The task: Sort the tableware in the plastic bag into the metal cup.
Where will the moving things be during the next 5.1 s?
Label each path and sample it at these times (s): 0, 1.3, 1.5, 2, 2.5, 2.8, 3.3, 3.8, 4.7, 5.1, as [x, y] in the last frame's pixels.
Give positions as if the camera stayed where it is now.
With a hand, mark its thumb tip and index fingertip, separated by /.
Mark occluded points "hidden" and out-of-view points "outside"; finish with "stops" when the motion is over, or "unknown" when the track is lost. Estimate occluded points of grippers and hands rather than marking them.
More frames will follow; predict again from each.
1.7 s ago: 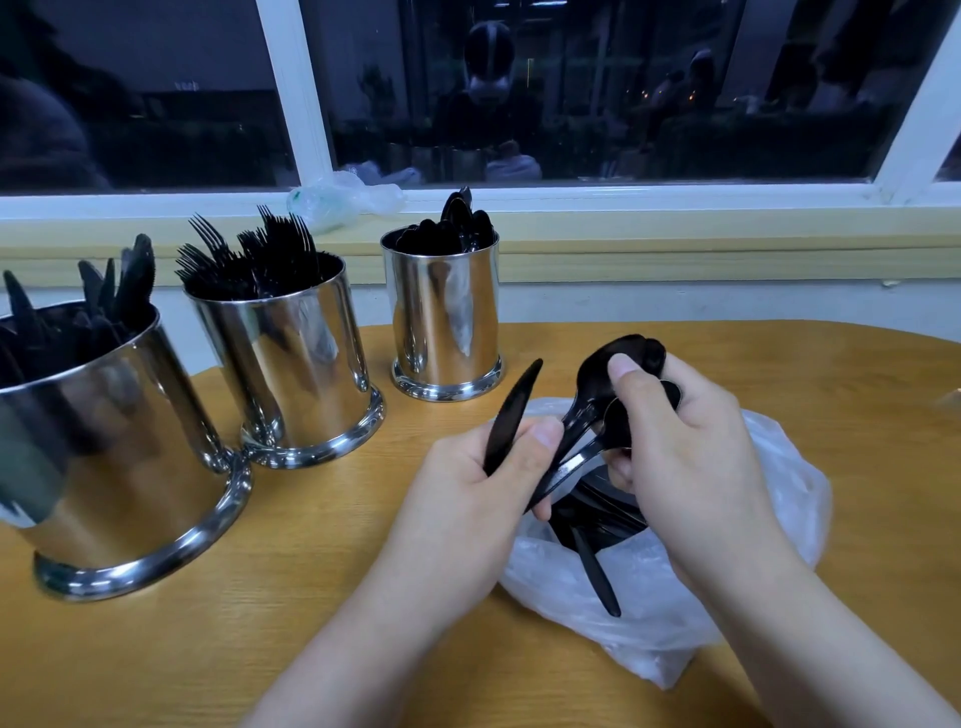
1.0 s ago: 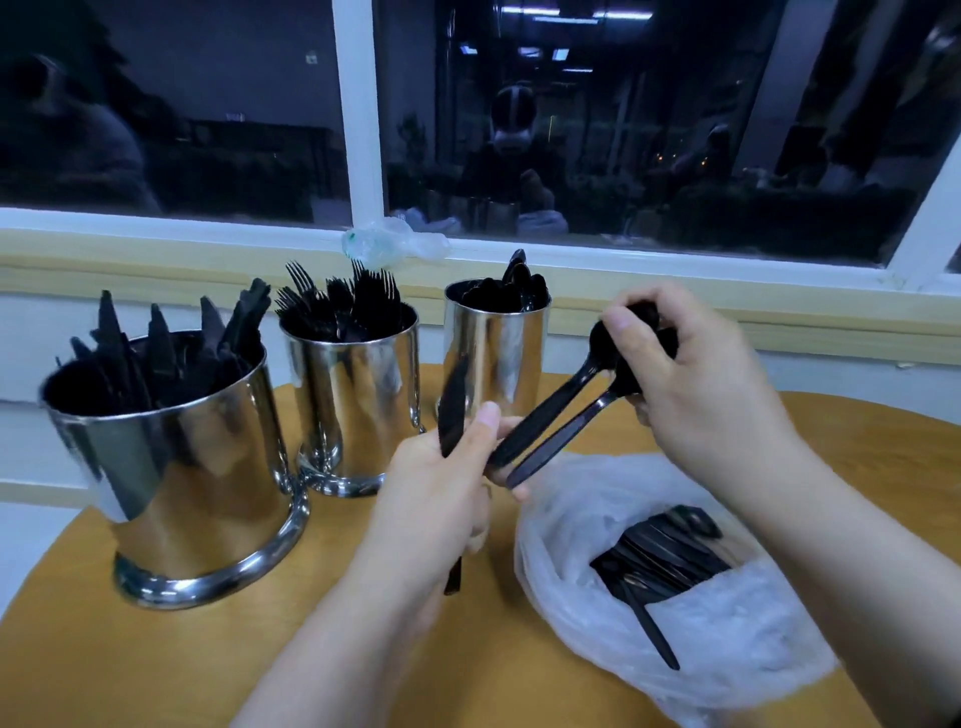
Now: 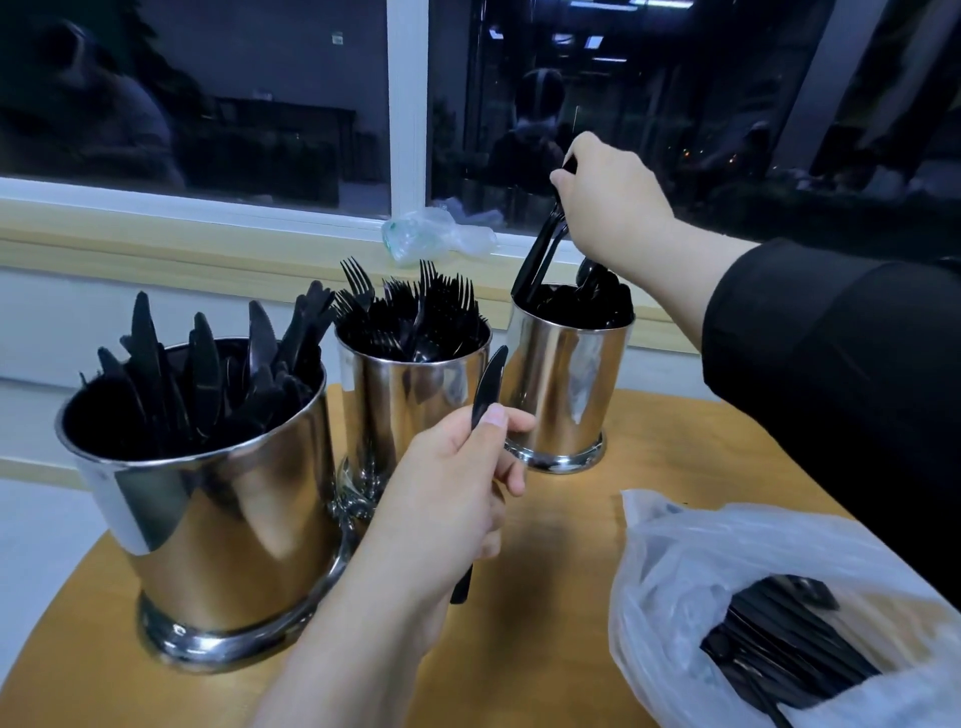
black plastic knife: [482, 420] [594, 524] [623, 560] [661, 571] [699, 585] [662, 580] [684, 596] [681, 591] [642, 559] hidden
black plastic spoon: [763, 699] [763, 699] outside [896, 721] [745, 648] [687, 639] [701, 660] [697, 649] [670, 591] [657, 553]
bunch of black plastic knives: hidden hidden hidden hidden hidden [786, 661] [796, 661] [807, 658] [863, 668] [690, 644]
left hand: [490, 406]/[536, 425] [615, 519]/[652, 527] [642, 565]/[680, 584] [681, 567]/[709, 597] [743, 589]/[773, 648] [692, 575]/[708, 629] [716, 592]/[718, 652] [713, 581]/[722, 646] [672, 547]/[709, 578] [741, 574]/[732, 583]
right hand: [568, 166]/[579, 176] [751, 644]/[798, 677] [741, 713]/outside [907, 725]/outside [841, 648]/[843, 695] [774, 715]/[785, 667] [769, 670]/[755, 620] [819, 672]/[799, 653] [800, 600]/[790, 626] [698, 575]/[650, 556]

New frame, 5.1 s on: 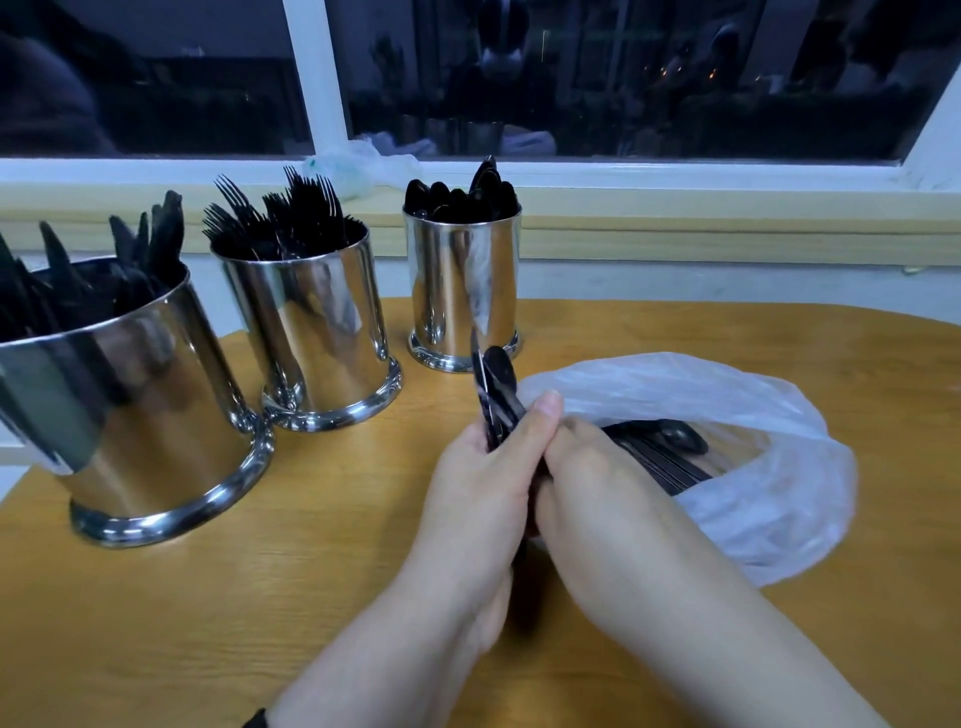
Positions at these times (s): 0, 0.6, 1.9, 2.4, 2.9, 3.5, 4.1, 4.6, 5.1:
black plastic spoon: [503, 398] [467, 385] [462, 66] [465, 188] hidden hidden hidden hidden hidden
bunch of black plastic knives: [515, 458] [476, 478] [327, 393] [315, 365] [337, 398] [355, 483] [310, 499] [334, 416] [270, 316]
left hand: [554, 395]/[569, 415] [474, 376]/[502, 423] [387, 320]/[334, 373] [371, 308]/[317, 360] [397, 336]/[352, 376] [430, 414]/[393, 440] [419, 443]/[376, 481] [399, 419]/[364, 443] [301, 384]/[292, 393]
right hand: [505, 394]/[503, 405] [493, 351]/[483, 339] outside [489, 173]/[482, 198] [383, 215]/[360, 209] [377, 357]/[350, 359] [323, 377]/[315, 363] [337, 312]/[365, 340] [261, 203]/[298, 249]

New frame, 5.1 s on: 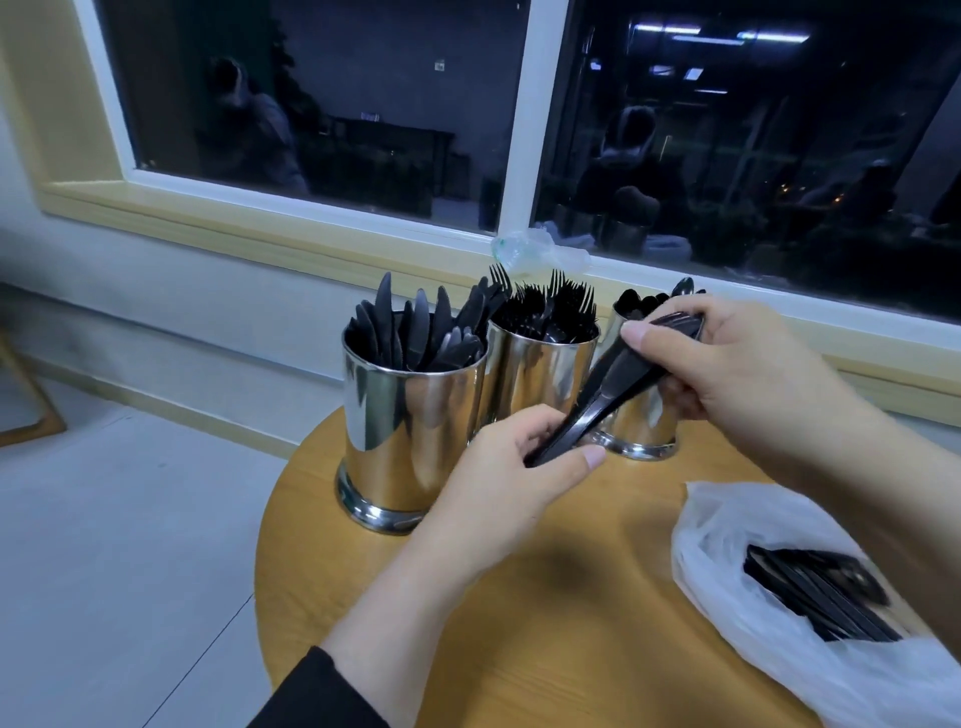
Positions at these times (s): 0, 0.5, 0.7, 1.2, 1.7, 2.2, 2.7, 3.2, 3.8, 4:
bunch of black plastic knives: [601, 399] [462, 246] [427, 296] hidden hidden hidden hidden hidden hidden hidden
handful of black plastic knives: hidden hidden hidden hidden hidden hidden hidden [762, 589] [788, 607] [781, 614]
white plastic bag: [811, 600] [811, 600] [811, 600] [811, 600] [811, 600] [824, 623] [815, 625] [802, 617] [850, 636] [853, 644]
left hand: [595, 451]/[586, 456] [358, 358]/[384, 420] [349, 360]/[369, 429] [404, 366]/[416, 438] [614, 444]/[607, 495] [816, 622]/[774, 618] [810, 640]/[750, 645] [781, 634]/[775, 545] [776, 533]/[752, 546] [767, 549]/[773, 528]
right hand: [623, 324]/[630, 357] [489, 151]/[506, 185] [405, 242]/[437, 267] [437, 267]/[455, 304] [848, 448]/[836, 510] [833, 624]/[847, 588] [781, 632]/[774, 576] [767, 615]/[767, 571] [810, 636]/[767, 569] [769, 641]/[760, 596]

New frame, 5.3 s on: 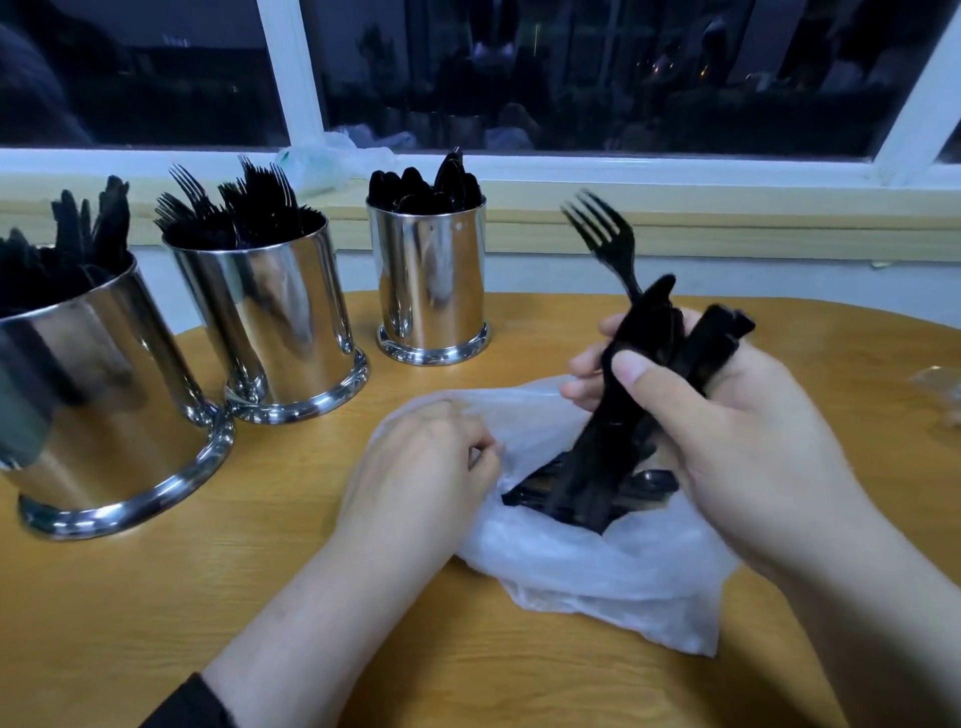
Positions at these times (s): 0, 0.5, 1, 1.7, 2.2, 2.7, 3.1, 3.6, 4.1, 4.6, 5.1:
handful of black plastic knives: [631, 413] [587, 424] [549, 426] [501, 421] [517, 423] [516, 423] [509, 424] [502, 422] [507, 419] [462, 398] [471, 402]
black plastic fork: [634, 293] [599, 317] [595, 327] [590, 323] [627, 325] [644, 321] [645, 314] [753, 292] [664, 308] [557, 375] [546, 378]
black plastic fork: hidden hidden hidden hidden hidden hidden [542, 405] [593, 387] [579, 404] [512, 375] [521, 372]
white plastic bag: [563, 513] [547, 529] stops
left hand: [500, 431]/[489, 457] [594, 475]/[578, 463] [579, 448]/[560, 457] [549, 404]/[560, 467] [574, 409]/[564, 460] [557, 414]/[571, 425] [536, 392]/[577, 414] [552, 412]/[569, 439] [559, 415]/[559, 446] [508, 378]/[529, 386] [510, 392]/[526, 414]
right hand: [621, 358]/[598, 343] [578, 367]/[562, 343] [637, 323]/[545, 345] [595, 385]/[574, 366] [552, 357]/[552, 387] [574, 351]/[566, 381] [585, 367]/[585, 374] [666, 313]/[660, 341] [624, 325]/[612, 359] [551, 384]/[531, 395] [524, 385]/[537, 419]

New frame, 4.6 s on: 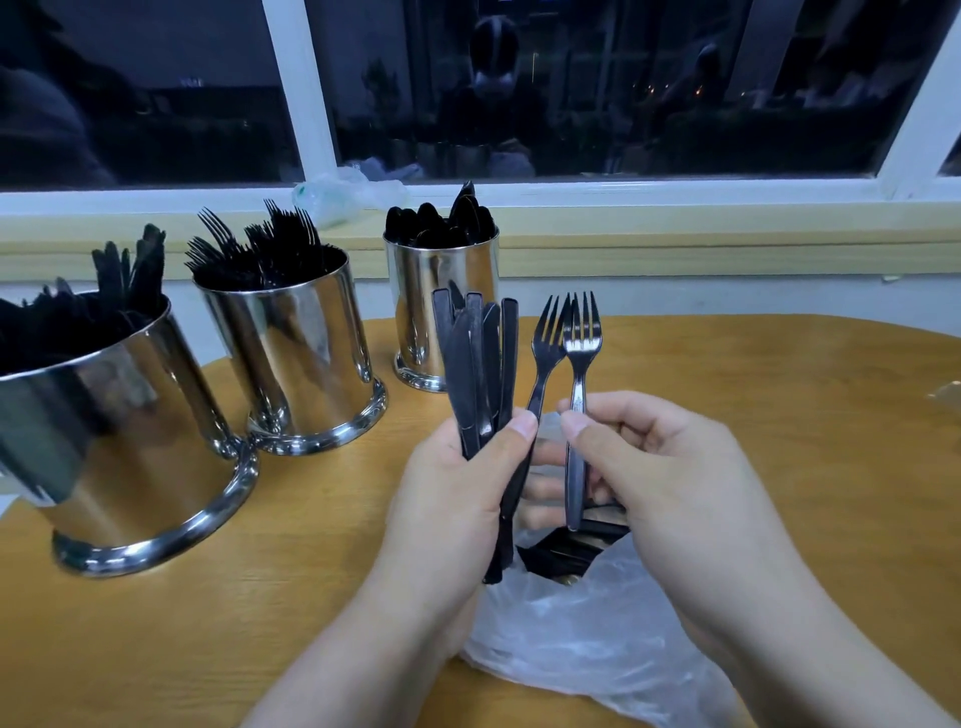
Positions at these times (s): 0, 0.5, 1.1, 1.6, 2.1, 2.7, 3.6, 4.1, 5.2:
handful of black plastic knives: [485, 432] [493, 435] [390, 432] [238, 411] [133, 402] [99, 407] [200, 416] [203, 418] outside
black plastic fork: [578, 408] [567, 411] [477, 389] [295, 381] [254, 246] hidden hidden hidden hidden
black plastic fork: [533, 408] [541, 405] [456, 387] [279, 377] [230, 239] hidden hidden hidden hidden
left hand: [530, 412]/[550, 418] [532, 425]/[548, 446] [450, 404]/[442, 459] [277, 392]/[287, 422] [164, 381]/[205, 391] [129, 386]/[183, 419] [164, 392]/[238, 437] [163, 388]/[247, 443] outside
right hand: [572, 417]/[554, 429] [546, 419]/[560, 452] [505, 302]/[520, 369] [278, 289]/[333, 357] [220, 128]/[283, 187] [175, 136]/[230, 138] [211, 313]/[258, 367] [173, 316]/[212, 349] outside/[4, 81]

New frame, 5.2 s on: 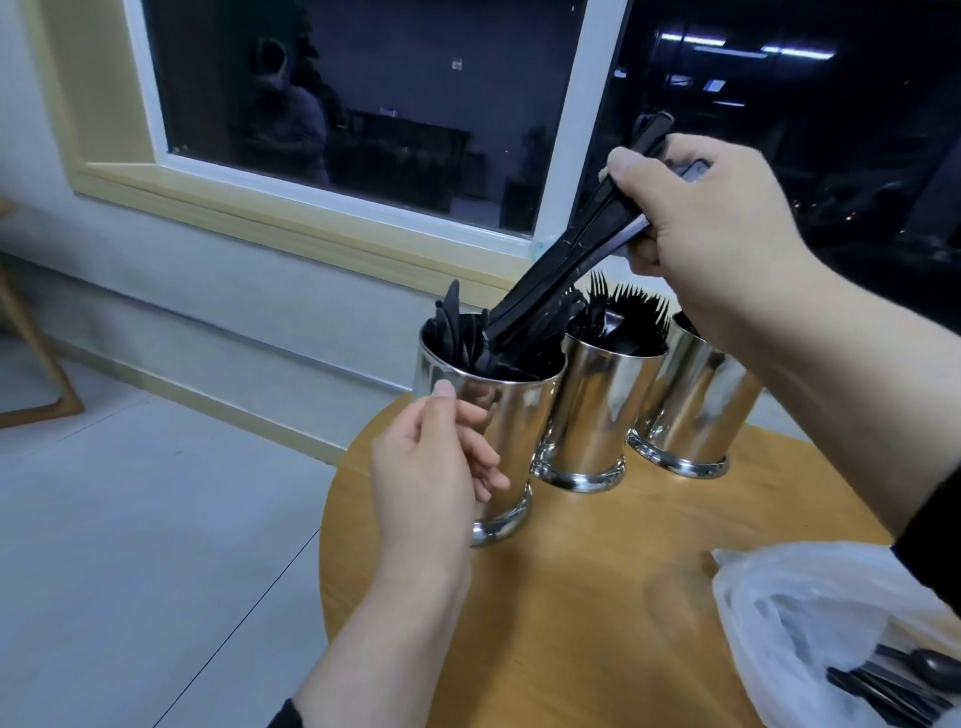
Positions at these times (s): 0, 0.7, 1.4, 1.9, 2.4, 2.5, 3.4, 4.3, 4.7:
handful of black plastic knives: [578, 248] [506, 317] hidden hidden hidden hidden hidden hidden hidden
bunch of black forks and spoons: hidden hidden hidden [870, 662] [870, 662] [870, 662] [866, 662] [942, 622] outside
white plastic bag: [841, 642] [841, 642] [841, 642] [841, 642] [882, 685] [878, 683] [908, 677] [909, 673] [940, 684]
left hand: [442, 388]/[483, 424] [425, 386]/[463, 418] [454, 385]/[495, 431] [786, 535]/[787, 568] [899, 707]/[856, 688] [892, 709]/[865, 657] [911, 637]/[853, 607] [800, 557]/[784, 587] [918, 579]/[874, 609]
right hand: [613, 146]/[620, 202] [519, 241]/[533, 281] [555, 232]/[549, 266] outside [932, 722]/[906, 632] outside/[895, 611] [888, 678]/[862, 642] outside outside

